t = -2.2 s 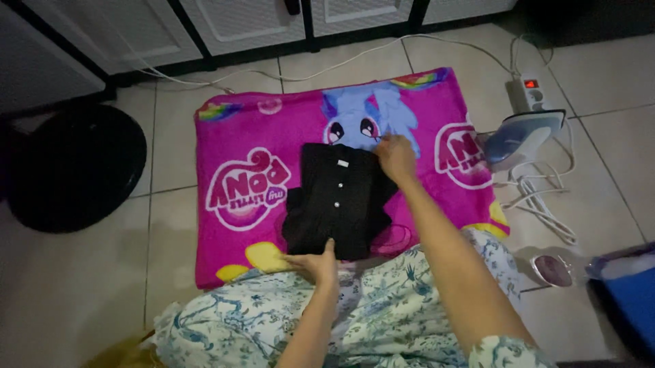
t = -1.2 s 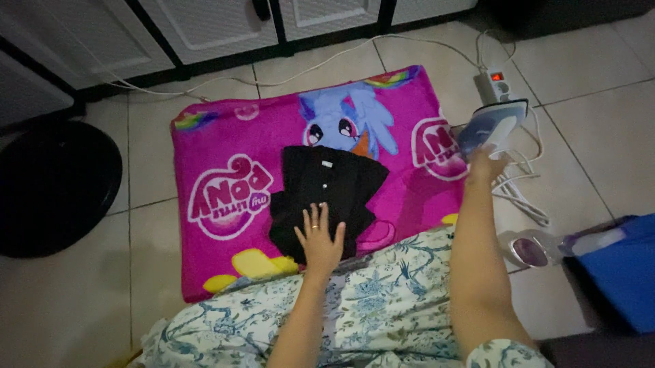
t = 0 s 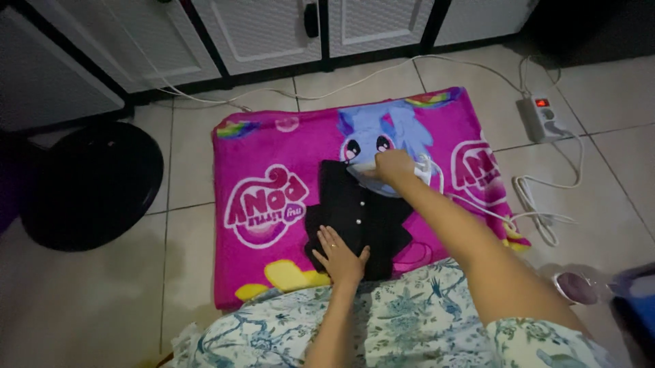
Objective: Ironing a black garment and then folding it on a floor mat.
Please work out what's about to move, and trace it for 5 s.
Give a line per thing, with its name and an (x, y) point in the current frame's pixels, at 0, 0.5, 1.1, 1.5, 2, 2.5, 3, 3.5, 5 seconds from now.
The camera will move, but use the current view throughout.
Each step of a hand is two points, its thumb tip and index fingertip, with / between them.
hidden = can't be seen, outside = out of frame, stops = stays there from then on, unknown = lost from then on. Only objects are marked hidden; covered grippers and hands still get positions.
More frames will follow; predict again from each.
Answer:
black buttoned garment: (358, 220) (358, 220) (358, 220) (359, 221) (364, 237) (394, 266) outside outside outside
blue and white iron: (387, 176) (431, 171) (428, 142) (418, 136) stops
left hand: (368, 248)/(326, 227) (366, 246)/(325, 227) (368, 247)/(327, 227) (334, 224)/(305, 219) (352, 242)/(349, 239) (377, 274)/(379, 271) outside/(543, 350) outside outside
right hand: (363, 175)/(383, 165) (412, 155)/(430, 156) (427, 152)/(440, 153) (420, 207)/(439, 205) (382, 241)/(383, 240) (429, 270)/(416, 267) outside outside outside

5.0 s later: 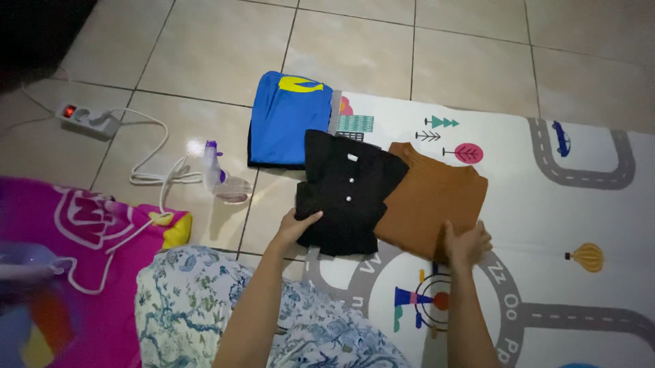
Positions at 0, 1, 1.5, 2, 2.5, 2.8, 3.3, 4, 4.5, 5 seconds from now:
black buttoned garment: (346, 194) (357, 217) (346, 214) (346, 216) (355, 206) (358, 212) (360, 228) (358, 220) stops
folded brown shirt: (432, 204) (452, 214) stops
left hand: (321, 214)/(307, 211) (347, 243)/(344, 244) (330, 249)/(330, 222) (332, 252)/(333, 225) (334, 218)/(326, 206) (341, 211)/(330, 200) (347, 186)/(339, 179) (381, 254)/(381, 222) (322, 231)/(314, 210) (324, 256)/(318, 229)
right hand: (446, 223)/(479, 225) (439, 202)/(462, 193) (317, 204)/(320, 179) (313, 176)/(312, 171) (392, 204)/(392, 200) (388, 189)/(385, 194) (381, 179)/(385, 180) (359, 186)/(359, 168) (385, 215)/(385, 198) (348, 294)/(343, 273)

